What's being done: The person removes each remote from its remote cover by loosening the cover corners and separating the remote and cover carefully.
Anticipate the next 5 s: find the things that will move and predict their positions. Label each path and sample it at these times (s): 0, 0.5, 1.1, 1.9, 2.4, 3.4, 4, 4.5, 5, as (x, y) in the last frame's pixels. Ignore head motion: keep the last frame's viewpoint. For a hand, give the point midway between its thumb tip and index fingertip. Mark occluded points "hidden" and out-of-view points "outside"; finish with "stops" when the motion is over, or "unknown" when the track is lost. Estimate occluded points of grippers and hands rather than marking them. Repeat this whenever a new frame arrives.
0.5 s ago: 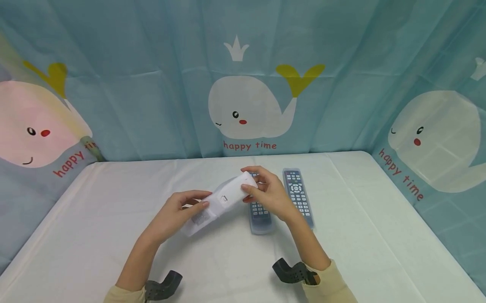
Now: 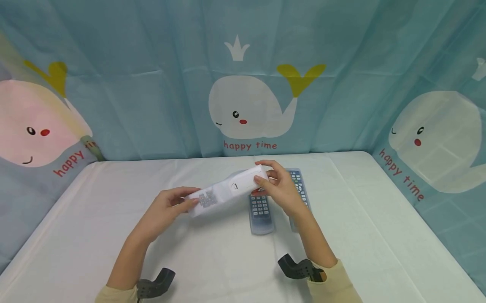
white remote control: (226, 191) (227, 192) (227, 196) (226, 197) (227, 196) (231, 192) (234, 191) stops
translucent silicone remote cover: (221, 193) (222, 193) (221, 197) (219, 200) (218, 200) stops
left hand: (195, 198) (190, 201) (189, 209) (186, 212) (184, 213) (183, 212) (181, 212) stops
right hand: (250, 171) (250, 171) (250, 172) (249, 172) (250, 172) (254, 170) (258, 170) stops

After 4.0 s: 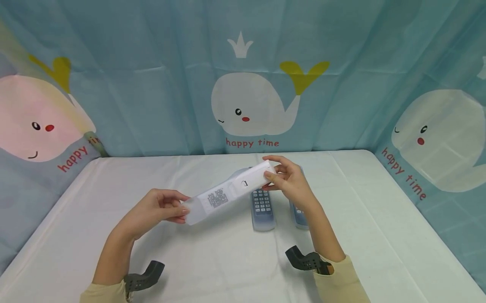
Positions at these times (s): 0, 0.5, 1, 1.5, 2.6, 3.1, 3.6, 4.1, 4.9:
white remote control: (236, 188) (237, 188) (239, 186) (240, 186) (244, 183) (246, 182) (249, 180) (252, 180) (248, 183)
translucent silicone remote cover: (219, 196) (217, 196) (216, 197) (216, 197) (213, 198) (211, 199) (209, 199) (209, 199) (209, 207)
left hand: (184, 208) (183, 209) (181, 209) (181, 209) (178, 210) (177, 209) (175, 210) (175, 209) (198, 209)
right hand: (260, 167) (260, 167) (262, 166) (264, 166) (267, 164) (269, 163) (273, 162) (276, 161) (270, 161)

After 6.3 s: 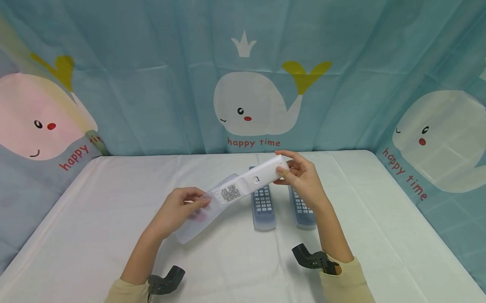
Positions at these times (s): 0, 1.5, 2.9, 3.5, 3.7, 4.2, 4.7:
white remote control: (249, 183) (262, 174) (258, 176) (252, 177) (251, 178) (249, 178) (246, 179)
translucent silicone remote cover: (207, 210) (193, 203) (188, 202) (180, 204) (177, 204) (169, 205) (161, 208)
left hand: (204, 202) (189, 196) (183, 195) (175, 197) (172, 197) (164, 199) (156, 200)
right hand: (272, 161) (287, 154) (274, 157) (265, 160) (263, 162) (259, 168) (252, 175)

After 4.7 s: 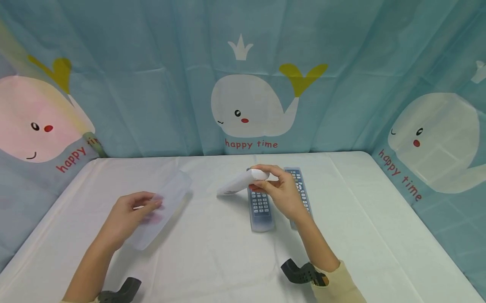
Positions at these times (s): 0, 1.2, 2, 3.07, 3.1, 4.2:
white remote control: (243, 181) (234, 190) (229, 196) (223, 201) (223, 201) (217, 206)
translucent silicone remote cover: (158, 210) (139, 215) (131, 217) (119, 220) (119, 220) (117, 226)
left hand: (153, 202) (131, 207) (123, 209) (106, 210) (106, 210) (103, 219)
right hand: (249, 177) (241, 186) (232, 196) (223, 206) (222, 206) (218, 215)

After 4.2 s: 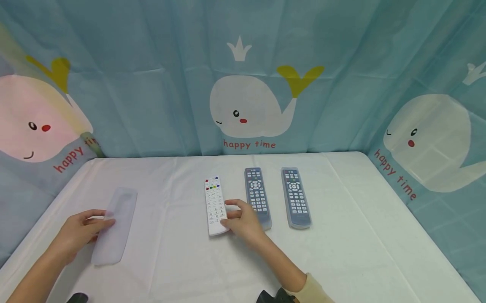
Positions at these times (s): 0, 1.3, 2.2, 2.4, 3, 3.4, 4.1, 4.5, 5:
left hand: (101, 219) (99, 218) (103, 203) (114, 199) (145, 192) (162, 189) (187, 186) (202, 186) (220, 188)
right hand: (217, 215) (213, 217) (224, 204) (228, 202) (237, 196) (245, 190) (257, 184) (262, 183) (265, 183)

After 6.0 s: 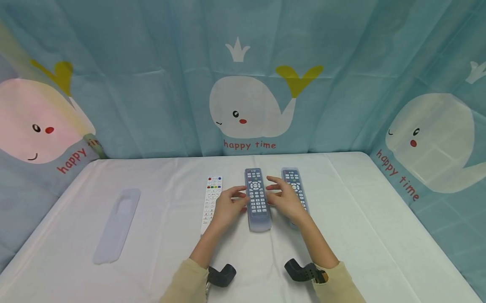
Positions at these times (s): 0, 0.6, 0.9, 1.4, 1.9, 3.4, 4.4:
dark remote in translucent cover: (257, 199) (257, 199) (257, 199) (257, 199) (257, 197) (256, 189) (257, 182)
left hand: (243, 194) (245, 198) (245, 199) (245, 198) (245, 197) (241, 190) (242, 179)
right hand: (263, 187) (261, 194) (260, 195) (260, 195) (260, 194) (260, 186) (264, 175)

